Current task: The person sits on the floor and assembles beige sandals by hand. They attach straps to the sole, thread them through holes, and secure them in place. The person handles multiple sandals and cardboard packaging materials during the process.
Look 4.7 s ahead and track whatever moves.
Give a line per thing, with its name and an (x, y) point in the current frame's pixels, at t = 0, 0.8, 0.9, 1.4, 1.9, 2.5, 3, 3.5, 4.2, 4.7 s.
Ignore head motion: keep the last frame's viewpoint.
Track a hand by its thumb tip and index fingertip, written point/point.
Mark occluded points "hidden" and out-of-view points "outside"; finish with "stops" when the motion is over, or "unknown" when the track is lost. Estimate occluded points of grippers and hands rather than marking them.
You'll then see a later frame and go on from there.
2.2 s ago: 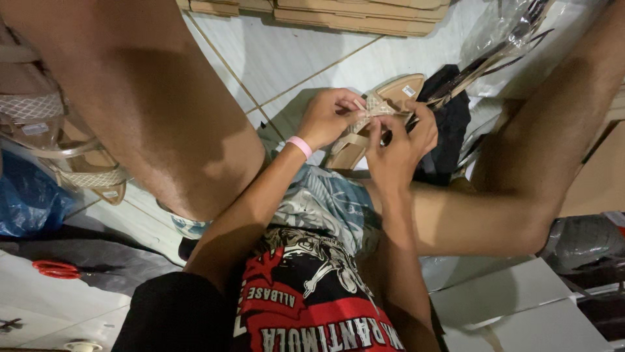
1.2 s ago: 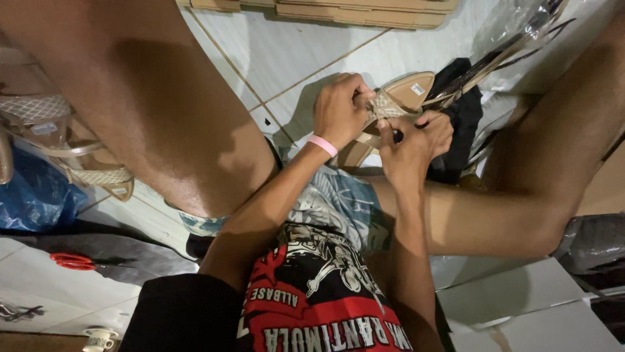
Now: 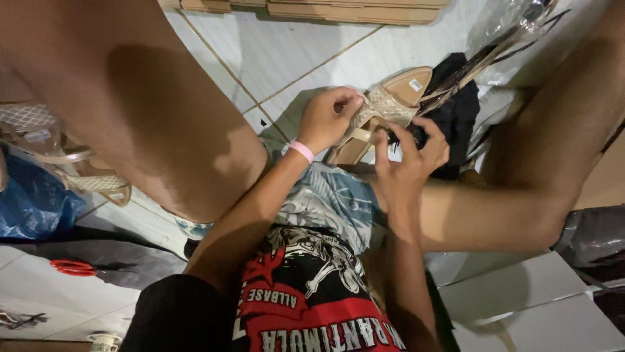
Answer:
beige woven-strap sandal: (381, 114) (380, 111) (379, 110) (380, 114) (384, 117) (386, 113) (384, 117) (384, 115) (377, 100) (378, 101)
left hand: (361, 99)/(358, 96) (365, 97)/(361, 97) (365, 95)/(362, 96) (365, 97)/(363, 97) (370, 102)/(363, 104) (371, 95)/(364, 98) (364, 119)/(363, 108) (366, 108)/(367, 102) (353, 99)/(353, 101) (355, 97)/(354, 81)
right hand: (380, 135)/(389, 126) (368, 118)/(378, 116) (369, 117)/(377, 116) (373, 126)/(383, 126) (371, 126)/(383, 127) (378, 118)/(385, 123) (415, 111)/(412, 100) (409, 111)/(409, 106) (397, 106)/(393, 103) (400, 105)/(392, 103)

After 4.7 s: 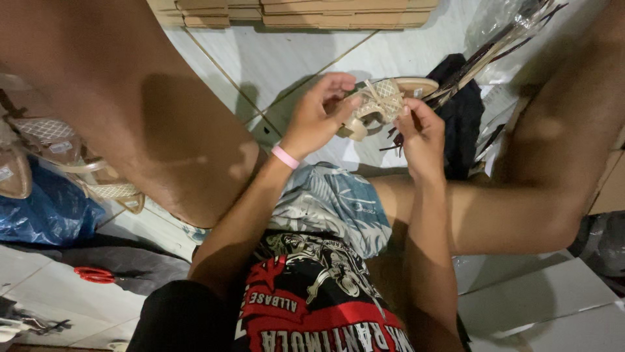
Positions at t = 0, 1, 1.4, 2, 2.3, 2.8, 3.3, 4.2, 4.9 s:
beige woven-strap sandal: (379, 105) (369, 98) (369, 96) (367, 95) (364, 94) (364, 97) (363, 92) outside (408, 45)
left hand: (355, 102)/(354, 86) (364, 117)/(350, 84) (364, 111)/(348, 84) (362, 106)/(347, 77) (358, 106)/(342, 78) (361, 109)/(343, 83) (366, 115)/(339, 66) outside outside
right hand: (402, 108)/(394, 106) (389, 108)/(395, 103) (386, 105)/(391, 105) (383, 104)/(391, 103) (396, 107)/(398, 100) (394, 99)/(395, 96) (404, 91)/(401, 82) (550, 37)/(549, 21) (405, 88)/(395, 70)

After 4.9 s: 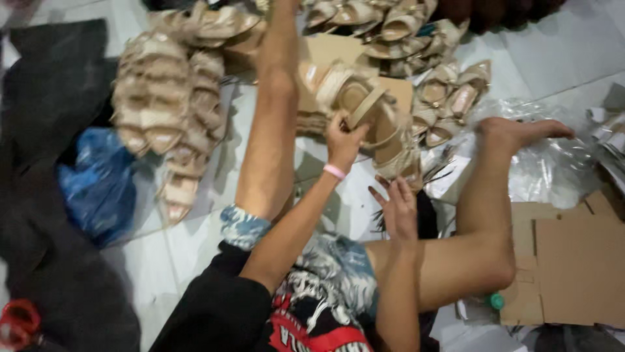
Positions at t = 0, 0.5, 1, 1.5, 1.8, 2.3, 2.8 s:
beige woven-strap sandal: (394, 152) (388, 163) (379, 184) (387, 184) (364, 189) (267, 156) hidden
beige woven-strap sandal: (350, 98) (352, 77) (384, 103) (378, 120) (354, 130) (266, 73) (171, 84)
left hand: (374, 116)/(359, 118) (366, 124)/(347, 118) (380, 135)/(366, 107) (392, 146)/(374, 125) (363, 147)/(355, 131) (264, 114)/(253, 86) (134, 112)/(120, 99)
right hand: (392, 181)/(387, 173) (396, 188)/(404, 165) (380, 195)/(398, 160) (388, 191)/(411, 167) (373, 191)/(389, 169) (358, 207)/(359, 174) (441, 191)/(458, 175)

